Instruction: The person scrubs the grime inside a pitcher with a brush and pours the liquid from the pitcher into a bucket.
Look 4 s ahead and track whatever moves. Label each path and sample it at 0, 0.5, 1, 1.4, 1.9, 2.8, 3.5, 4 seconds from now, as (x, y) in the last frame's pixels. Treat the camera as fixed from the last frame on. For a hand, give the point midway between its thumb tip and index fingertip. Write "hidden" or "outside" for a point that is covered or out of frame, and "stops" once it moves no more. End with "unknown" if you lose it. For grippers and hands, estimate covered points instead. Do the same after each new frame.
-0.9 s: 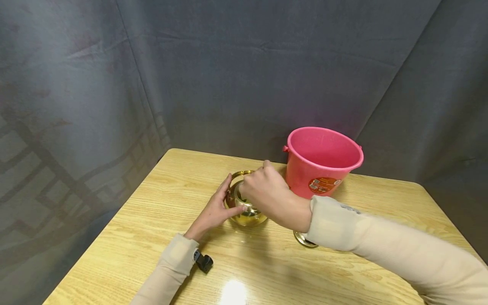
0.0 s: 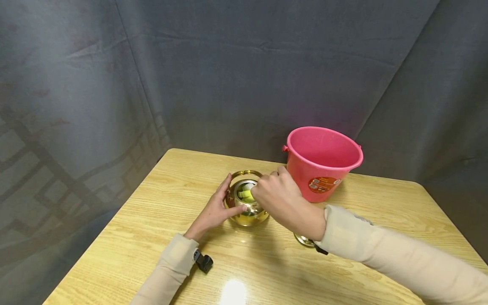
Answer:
pink-handled yellow sponge brush: (251, 194) (255, 195) (258, 194) (261, 193) stops
right hand: (272, 190) (275, 193) (277, 195) (281, 194) (284, 192) (283, 193) (285, 189) (288, 188)

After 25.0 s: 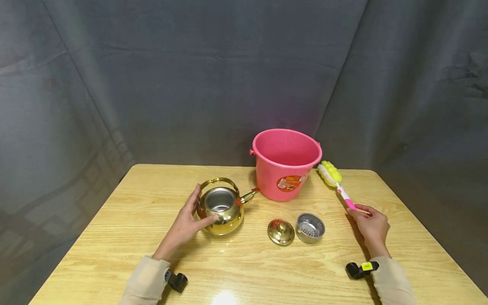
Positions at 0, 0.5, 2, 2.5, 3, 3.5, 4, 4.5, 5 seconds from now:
right hand: (359, 210) (357, 211) (363, 206) (358, 190) (319, 187) (279, 189) (261, 186) (251, 184) (245, 185)

